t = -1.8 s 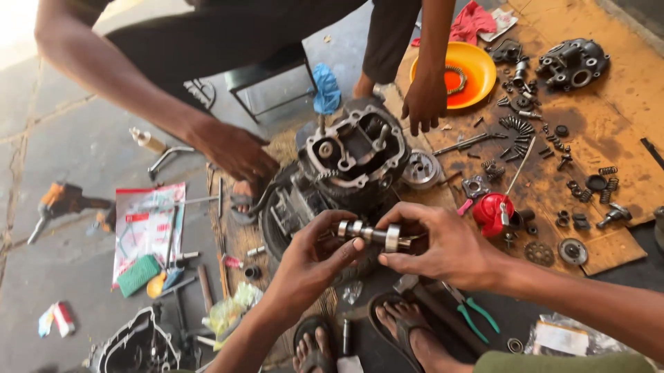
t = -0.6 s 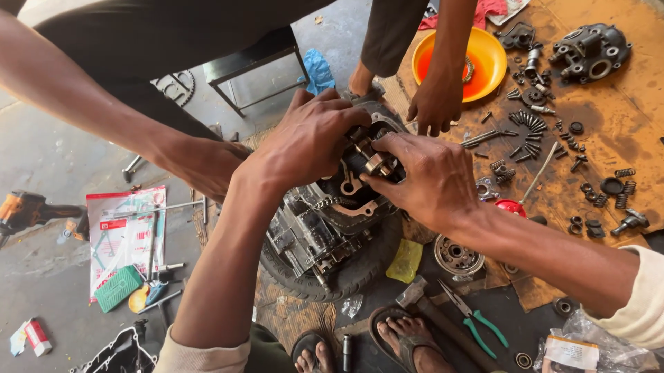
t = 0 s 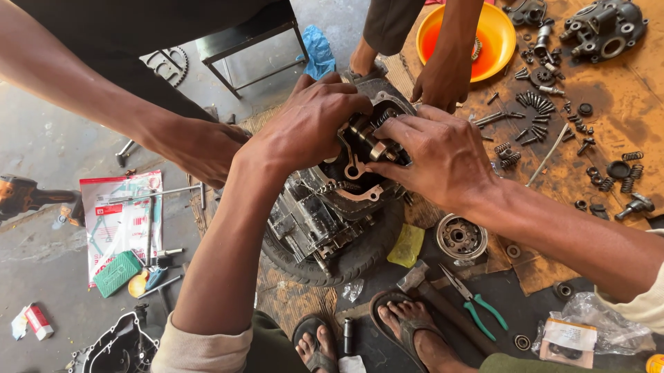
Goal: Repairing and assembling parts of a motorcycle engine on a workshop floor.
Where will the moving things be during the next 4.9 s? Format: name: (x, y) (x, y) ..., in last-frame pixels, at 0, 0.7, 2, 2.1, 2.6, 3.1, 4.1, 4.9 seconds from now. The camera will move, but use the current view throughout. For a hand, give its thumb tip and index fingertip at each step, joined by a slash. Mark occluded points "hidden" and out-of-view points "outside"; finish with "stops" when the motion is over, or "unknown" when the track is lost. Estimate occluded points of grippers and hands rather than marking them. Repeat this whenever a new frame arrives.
steel camshaft with bearings: (371, 142) (370, 136) (368, 137) (368, 138) (370, 140) (370, 140) (361, 129) (372, 127)
left hand: (332, 143)/(367, 114) (337, 132)/(375, 107) (344, 135)/(372, 116) (344, 136)/(371, 119) (346, 131)/(372, 119) (344, 128)/(371, 118) (343, 119)/(355, 96) (363, 126)/(381, 106)

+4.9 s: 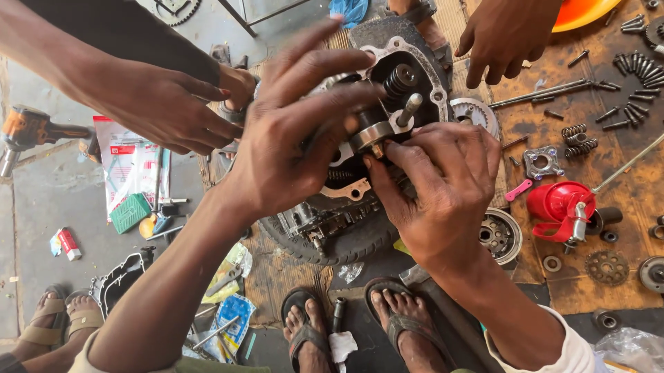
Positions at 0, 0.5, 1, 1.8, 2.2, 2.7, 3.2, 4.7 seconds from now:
left hand: (352, 119)/(378, 93) (351, 83)/(353, 65) (360, 80)/(354, 62) (361, 82)/(355, 47) (360, 81)/(356, 51) (353, 52)/(359, 44) (365, 84)/(359, 47) (361, 81)/(361, 48)

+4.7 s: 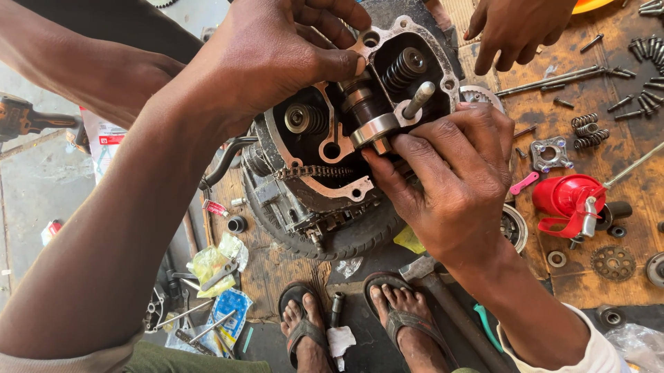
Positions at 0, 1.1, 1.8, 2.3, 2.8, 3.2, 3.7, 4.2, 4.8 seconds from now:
steel camshaft with bearings: (365, 110) (363, 131) stops
blue cleaning rag: hidden hidden hidden outside outside (420, 307) (406, 269) (387, 279) (386, 317)
toothed cam sprocket: (613, 262) (613, 262) (613, 262) (613, 262) (613, 262) (613, 262) (613, 262) (598, 269) outside
left hand: (362, 69)/(362, 31) (295, 161)/(249, 106) (320, 237)/(250, 183) outside (423, 372)/(428, 368) (389, 304)/(370, 280) (390, 250)/(392, 247) (375, 302)/(381, 281) (350, 300)/(364, 299)
right hand: (370, 158)/(398, 141) (468, 151)/(488, 91) (479, 161)/(463, 139) (527, 324)/(523, 299) (483, 325)/(463, 300) (429, 265)/(415, 257) (433, 310)/(413, 296) (573, 269)/(601, 285) outside

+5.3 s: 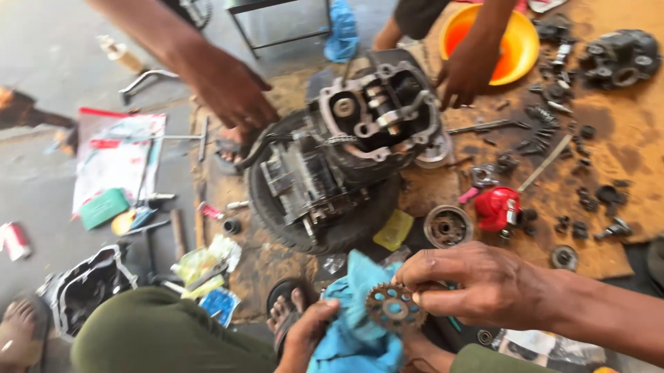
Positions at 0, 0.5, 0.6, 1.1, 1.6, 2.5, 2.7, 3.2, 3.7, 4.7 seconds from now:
blue cleaning rag: (356, 323) (373, 308) (368, 303) (369, 295) (383, 232) (326, 273) (354, 277) (347, 285) (367, 324) (343, 319)
toothed cam sprocket: (395, 307) (374, 267) (372, 262) (376, 255) (416, 258) (398, 249) (397, 242) (382, 278) (387, 303) (325, 121)
metal timing chain: (343, 139) (343, 139) (343, 139) (343, 139) (343, 139) (343, 139) (343, 139) (343, 139) (343, 139) (312, 124)
left hand: (331, 302)/(350, 296) (361, 291)/(361, 265) (366, 290)/(360, 266) (365, 272)/(364, 255) (373, 260)/(373, 246) (305, 248)/(317, 265) (328, 257)/(351, 258) (336, 260)/(346, 271) (357, 305)/(338, 281) (310, 131)/(307, 133)
right hand: (430, 305)/(422, 297) (409, 245)/(396, 248) (407, 251)/(394, 249) (395, 262)/(389, 262) (382, 280)/(369, 267) (394, 264)/(388, 261) (395, 253)/(396, 254) (386, 284)/(385, 281) (391, 293)/(387, 291) (328, 133)/(321, 113)

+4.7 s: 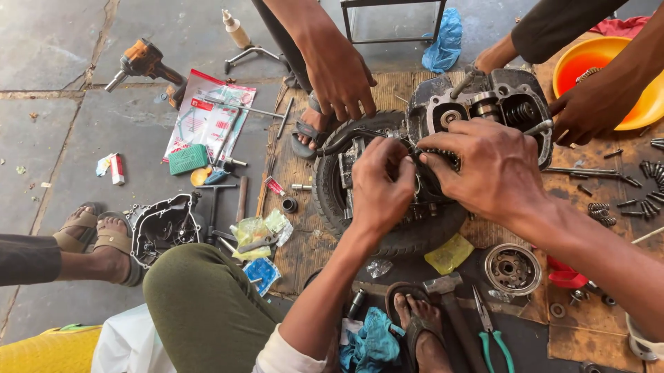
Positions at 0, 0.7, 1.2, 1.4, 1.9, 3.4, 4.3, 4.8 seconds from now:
toothed cam sprocket: (441, 159) (449, 161) (449, 162) (447, 162) (448, 165) (596, 131) outside outside
metal timing chain: (411, 148) (419, 148) (417, 150) (417, 150) (417, 150) (483, 170) (483, 158) (476, 160)
thin metal wire: hidden hidden hidden hidden (395, 141) (528, 141) (621, 67) (597, 96)
left hand: (407, 156)/(403, 156) (393, 149)/(409, 131) (391, 132)/(397, 119) (385, 117)/(376, 124) (379, 166)/(371, 168) (495, 184)/(493, 165) (498, 170)/(516, 160) (510, 176)/(516, 169)
right hand: (427, 163)/(425, 140) (429, 160)/(428, 144) (428, 160)/(428, 148) (428, 159)/(428, 147) (428, 160)/(427, 149) (535, 117)/(529, 131) (615, 116)/(598, 129) (624, 88)/(602, 100)

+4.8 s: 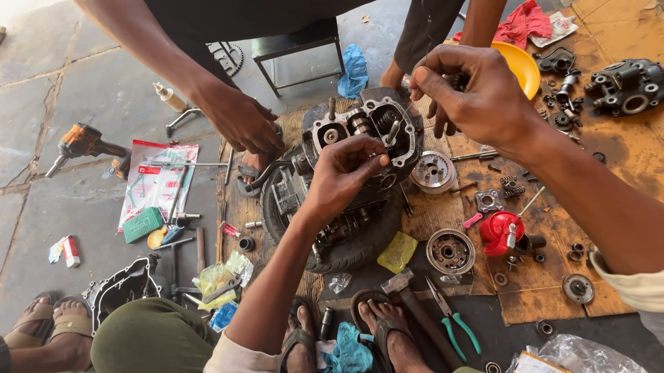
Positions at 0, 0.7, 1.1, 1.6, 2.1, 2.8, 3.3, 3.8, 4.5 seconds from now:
toothed cam sprocket: (453, 83) (431, 118) (468, 89) hidden hidden (399, 228) (405, 166) (393, 151) (396, 139)
metal timing chain: (371, 155) (373, 159) (372, 158) (366, 159) (367, 171) (374, 156) (384, 151) (372, 143) (375, 140)
thin metal wire: (405, 88) (373, 136) (413, 117) (397, 169) (381, 222) hidden hidden hidden hidden
left hand: (386, 160)/(388, 154) (371, 157)/(381, 152) (377, 155)/(376, 156) (377, 129)/(376, 141) (382, 167)/(367, 127) (365, 166)/(381, 143) (376, 161)/(383, 137) (379, 152)/(369, 125) (370, 146)/(363, 124)
right hand: (414, 79)/(412, 90) (379, 132)/(374, 143) (440, 84)/(434, 93) (442, 218)/(433, 222) (402, 283)/(402, 275) (397, 224)/(383, 219) (410, 173)/(407, 152) (407, 154)/(401, 125) (415, 131)/(407, 122)

